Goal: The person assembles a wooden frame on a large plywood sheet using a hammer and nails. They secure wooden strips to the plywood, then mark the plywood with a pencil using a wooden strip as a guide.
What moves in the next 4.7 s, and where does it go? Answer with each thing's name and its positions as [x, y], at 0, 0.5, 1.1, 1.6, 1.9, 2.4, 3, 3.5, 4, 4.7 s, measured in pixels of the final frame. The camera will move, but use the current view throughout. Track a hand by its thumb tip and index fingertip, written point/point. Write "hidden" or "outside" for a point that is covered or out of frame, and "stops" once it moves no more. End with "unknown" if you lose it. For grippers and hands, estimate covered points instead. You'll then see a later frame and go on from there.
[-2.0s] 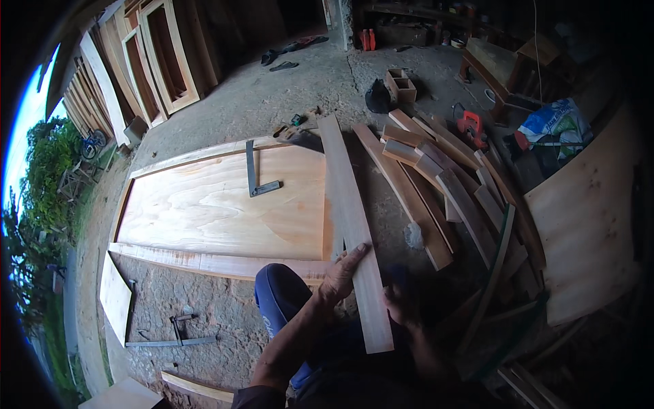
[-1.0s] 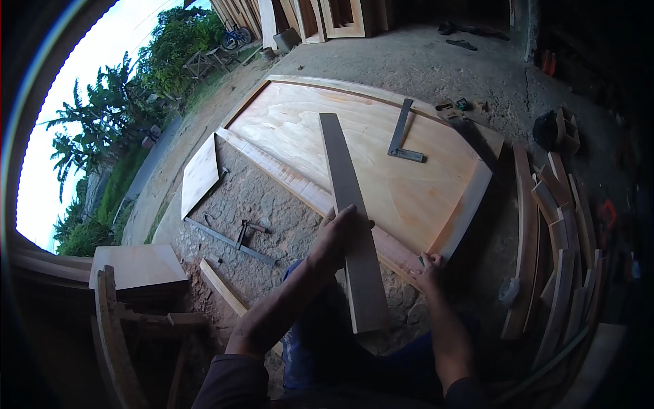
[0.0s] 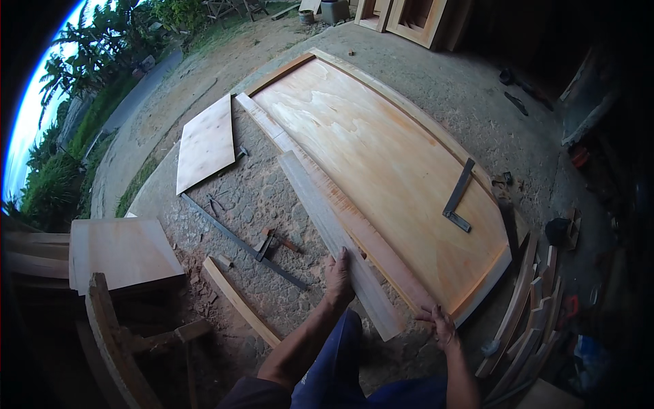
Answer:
pale wooden plank: [337, 245] [271, 209] [255, 106] [252, 89] [233, 90] [217, 50] [239, 34] [295, 89] [312, 103] [313, 108]
green pencil: [447, 311] [451, 293] [354, 93] hidden hidden hidden [279, 64] [300, 103] [328, 107] [330, 111]
left hand: [342, 248]/[348, 248] [229, 183]/[241, 183] [153, 155]/[164, 155] [187, 114]/[194, 100] [170, 93]/[179, 88] [190, 22]/[195, 23] [220, 13]/[226, 17] [238, 98]/[245, 102] [272, 133]/[277, 130] [277, 143]/[278, 129]
right hand: [434, 307]/[424, 312] [427, 307]/[431, 298] [357, 77]/[356, 87] [308, 67]/[313, 88] [293, 81]/[291, 97] [255, 79]/[247, 96] [268, 63]/[278, 66] [315, 83]/[314, 93] [322, 89]/[331, 100] [330, 96]/[333, 104]

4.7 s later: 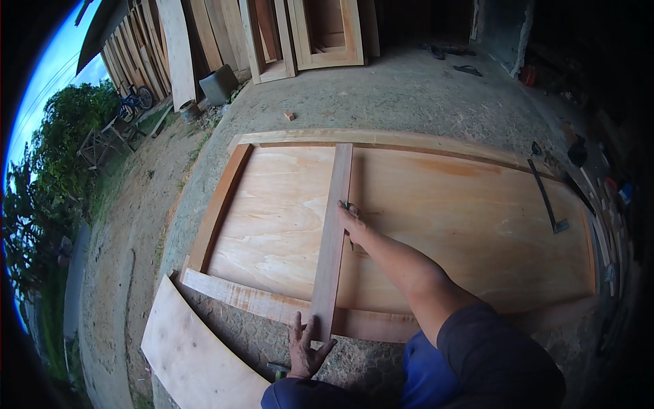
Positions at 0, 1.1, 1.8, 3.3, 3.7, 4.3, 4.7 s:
pale wooden plank: [332, 240] [342, 231] [347, 229] [336, 233] [344, 234] stops
green pencil: [349, 225] hidden [362, 216] [358, 218] [364, 220] stops
left hand: [334, 342]/[313, 318] [329, 322]/[319, 303] [341, 327]/[317, 301] [320, 327]/[296, 305] [332, 330]/[311, 308] unknown
right hand: [336, 202]/[342, 210] [350, 190]/[355, 194] [349, 200]/[355, 205] [345, 195]/[350, 203] [351, 197]/[356, 206] stops

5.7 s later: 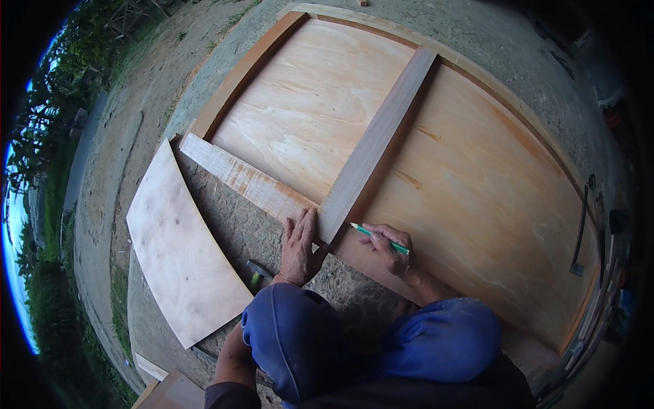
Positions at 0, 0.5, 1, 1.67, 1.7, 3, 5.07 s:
pale wooden plank: [376, 140] [375, 142] [374, 141] [374, 142] [373, 142] [362, 157] [239, 251]
green pencil: [380, 238] [376, 234] [375, 233] [374, 233] [374, 233] [392, 202] hidden
left hand: [329, 247]/[311, 210] [329, 247]/[311, 210] [329, 247]/[312, 211] [327, 247]/[311, 210] [327, 247]/[311, 210] [330, 217]/[342, 181] [249, 261]/[250, 230]
right hand: [374, 233]/[366, 231] [365, 235]/[359, 229] [363, 234]/[359, 228] [365, 233]/[359, 229] [364, 233]/[359, 230] [376, 221]/[388, 198] unknown

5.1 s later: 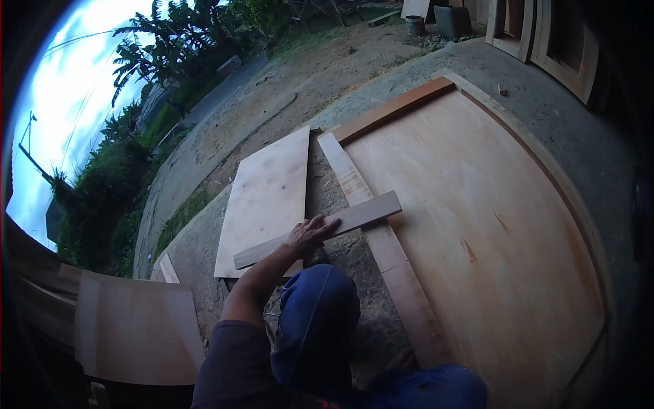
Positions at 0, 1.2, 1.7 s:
green pencil: hidden [377, 214] [383, 238]
metal try square: [587, 358] [318, 168] [341, 203]
left hand: [317, 244]/[334, 222] [304, 189]/[318, 185] [336, 205]/[334, 190]

